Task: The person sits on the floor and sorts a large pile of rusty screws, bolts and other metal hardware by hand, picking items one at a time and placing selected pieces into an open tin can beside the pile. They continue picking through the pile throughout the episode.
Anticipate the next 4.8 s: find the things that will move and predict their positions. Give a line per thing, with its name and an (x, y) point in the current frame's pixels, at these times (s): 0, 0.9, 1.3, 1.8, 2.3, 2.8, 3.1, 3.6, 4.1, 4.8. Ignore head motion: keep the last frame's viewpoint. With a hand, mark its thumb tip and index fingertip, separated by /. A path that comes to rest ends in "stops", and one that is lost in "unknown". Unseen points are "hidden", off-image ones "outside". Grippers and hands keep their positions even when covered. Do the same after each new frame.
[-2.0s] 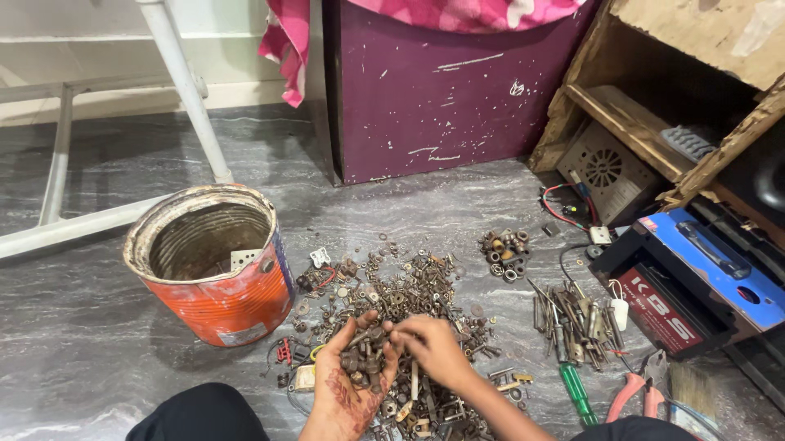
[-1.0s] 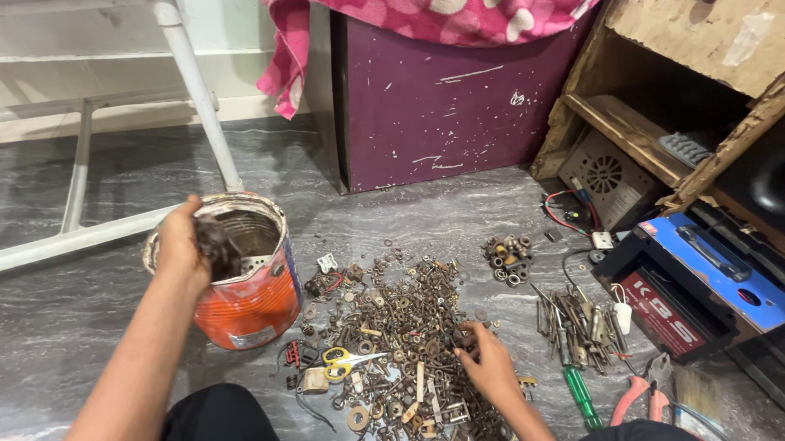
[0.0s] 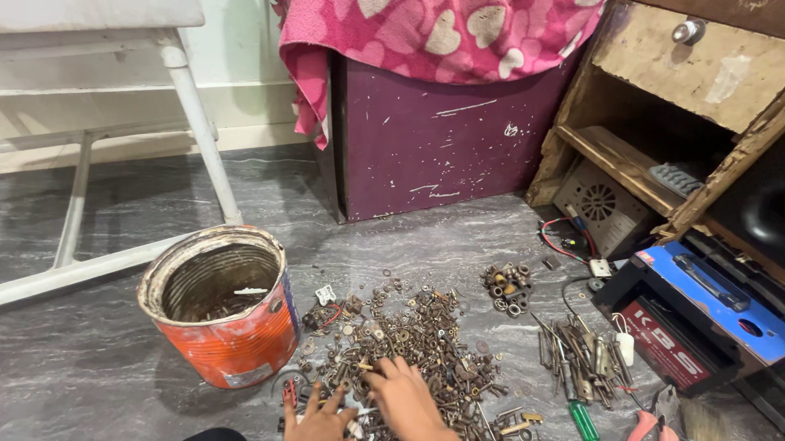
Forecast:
rusty metal nut: hidden (505, 281) (520, 271) hidden hidden hidden hidden hidden hidden hidden
small bunch of rusty screws and bolts: hidden hidden hidden hidden hidden (381, 413) (374, 407) (373, 400) (382, 393) hidden
left hand: outside/(353, 414) (371, 394)/(372, 354) (385, 379)/(379, 358) (379, 398)/(377, 364) (397, 404)/(387, 359) (371, 366)/(403, 376) (361, 364)/(390, 370) (364, 359)/(389, 365) (356, 357)/(384, 364) (359, 340)/(377, 342)
right hand: (376, 396)/(368, 376) (504, 289)/(509, 279) (512, 279)/(523, 265) (456, 369)/(458, 335) (459, 392)/(462, 363) (467, 388)/(461, 362) (460, 403)/(460, 366) (442, 386)/(441, 369) (429, 386)/(423, 373) (496, 316)/(497, 317)

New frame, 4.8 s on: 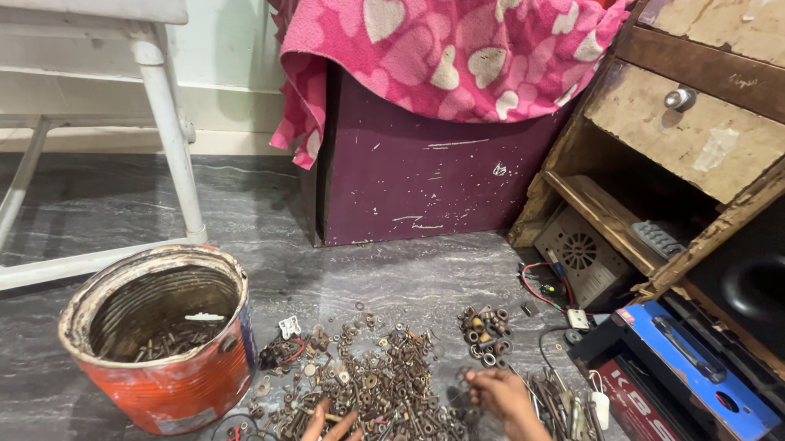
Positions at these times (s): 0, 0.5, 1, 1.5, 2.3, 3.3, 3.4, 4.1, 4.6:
left hand: (317, 391)/(337, 391) (328, 384)/(343, 378) (333, 419)/(331, 399) (360, 435)/(377, 423) (299, 435)/outside (314, 436)/(308, 433) (311, 440)/(307, 436) outside/(309, 430) outside
right hand: (471, 373)/(471, 373) (490, 334)/(495, 332) (463, 432)/(446, 409) outside outside/(430, 429) (393, 436)/(407, 419) (397, 436)/(404, 424) outside/(377, 425) outside/(393, 438)

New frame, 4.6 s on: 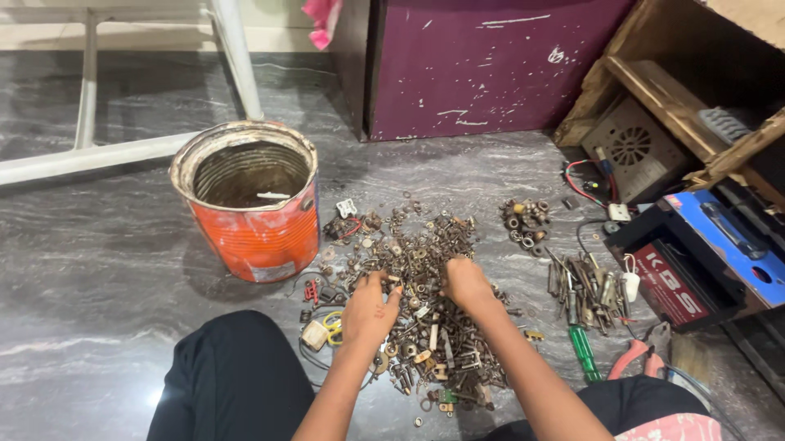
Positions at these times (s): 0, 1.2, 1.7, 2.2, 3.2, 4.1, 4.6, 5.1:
small bunch of rusty screws and bolts: hidden hidden hidden hidden hidden (448, 332) (474, 329) (411, 335)
left hand: (399, 289)/(383, 276) (392, 289)/(378, 274) (391, 287)/(375, 273) (388, 287)/(373, 275) (382, 279)/(370, 276) (408, 294)/(408, 296) (409, 295)/(408, 295) (392, 301)/(415, 309)
right hand: (443, 292)/(449, 281) (443, 312)/(446, 306) (437, 315)/(438, 303) (452, 292)/(459, 298) (416, 336)/(421, 330) (460, 314)/(457, 316) (484, 314)/(473, 305) (433, 330)/(417, 316)

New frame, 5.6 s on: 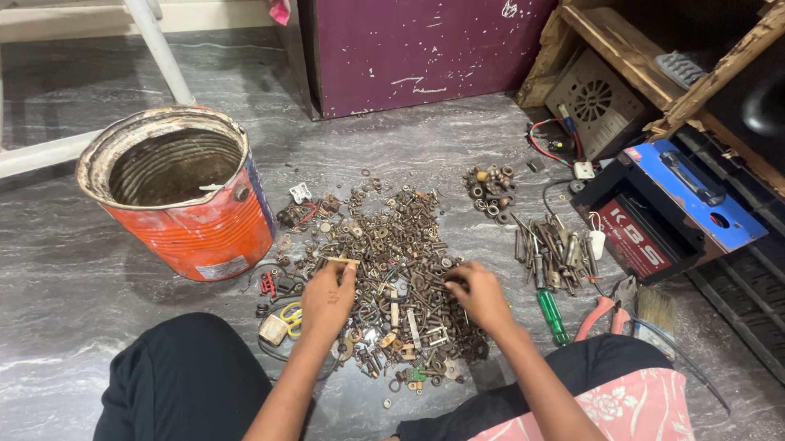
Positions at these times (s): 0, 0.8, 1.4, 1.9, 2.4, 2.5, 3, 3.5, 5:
long thin nail: hidden hidden hidden hidden (478, 252) (478, 251) (509, 235) (510, 243) (510, 243)
left hand: (352, 263)/(344, 267) (370, 274)/(362, 262) (369, 278)/(361, 265) (375, 285)/(367, 270) (377, 278)/(367, 264) (376, 279)/(367, 263) (378, 272)/(368, 259) (372, 281)/(363, 267) (389, 306)/(403, 295)
right hand: (449, 284)/(450, 277) (458, 267)/(456, 262) (443, 301)/(446, 297) (432, 308)/(431, 302) (483, 261)/(480, 261) (486, 257)/(485, 257) (517, 242)/(522, 239) (446, 287)/(448, 279) (436, 311)/(438, 290)

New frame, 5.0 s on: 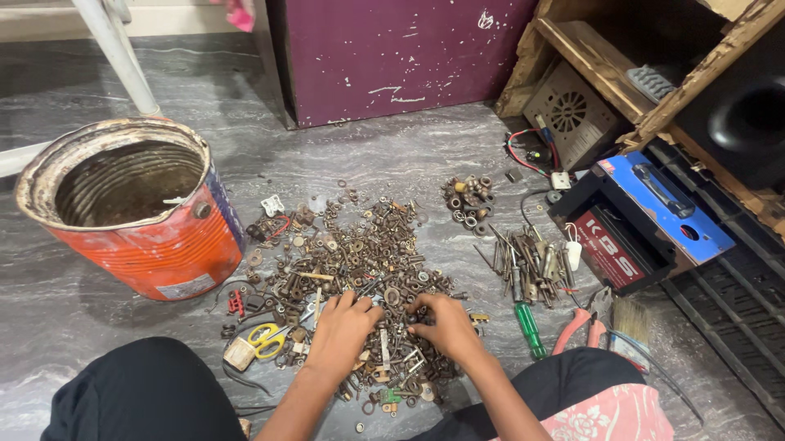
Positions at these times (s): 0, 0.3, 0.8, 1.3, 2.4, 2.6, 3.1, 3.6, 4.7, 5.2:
left hand: (359, 328)/(375, 316) (355, 293)/(357, 283) (313, 270)/(324, 248) (317, 284)/(325, 273) (318, 290)/(332, 280) (324, 289)/(336, 283) (335, 289)/(343, 289) (389, 307)/(376, 294) (406, 307)/(397, 293) (394, 282)/(391, 283)
right hand: (409, 331)/(411, 309) (409, 343)/(411, 316) (396, 333)/(394, 316) (394, 316)/(398, 301) (406, 300)/(421, 285) (406, 291)/(421, 286) (431, 267)/(423, 267) (405, 279)/(412, 274) (426, 277)/(428, 279) (480, 271)/(482, 274)

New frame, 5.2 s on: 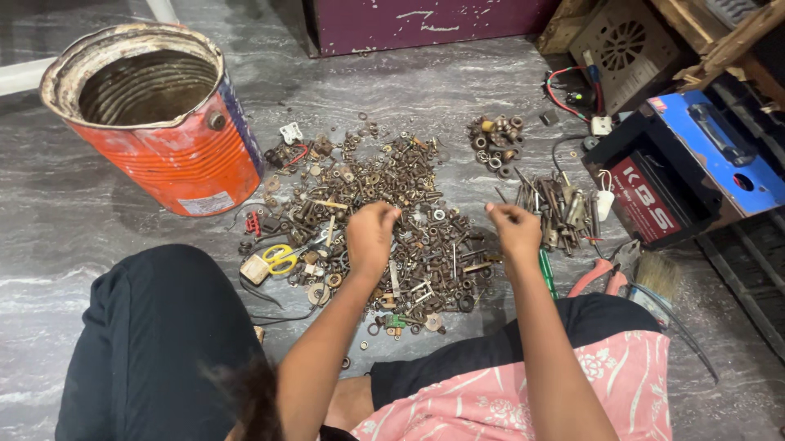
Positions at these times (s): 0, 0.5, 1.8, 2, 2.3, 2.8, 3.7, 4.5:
small bunch of rusty screws and bolts: hidden hidden (399, 239) (398, 240) (398, 241) hidden hidden (371, 242)
left hand: (397, 209)/(395, 210) (349, 207)/(363, 223) (387, 221)/(404, 219) (385, 220)/(401, 218) (387, 222)/(403, 219) (397, 210)/(402, 197) (359, 182)/(346, 138) (353, 220)/(366, 228)
right hand: (489, 205)/(491, 210) (479, 230)/(484, 232) (393, 245)/(395, 221) (393, 241)/(395, 221) (399, 235)/(403, 227) (448, 199)/(452, 210) (443, 202)/(445, 213) (398, 205)/(390, 196)

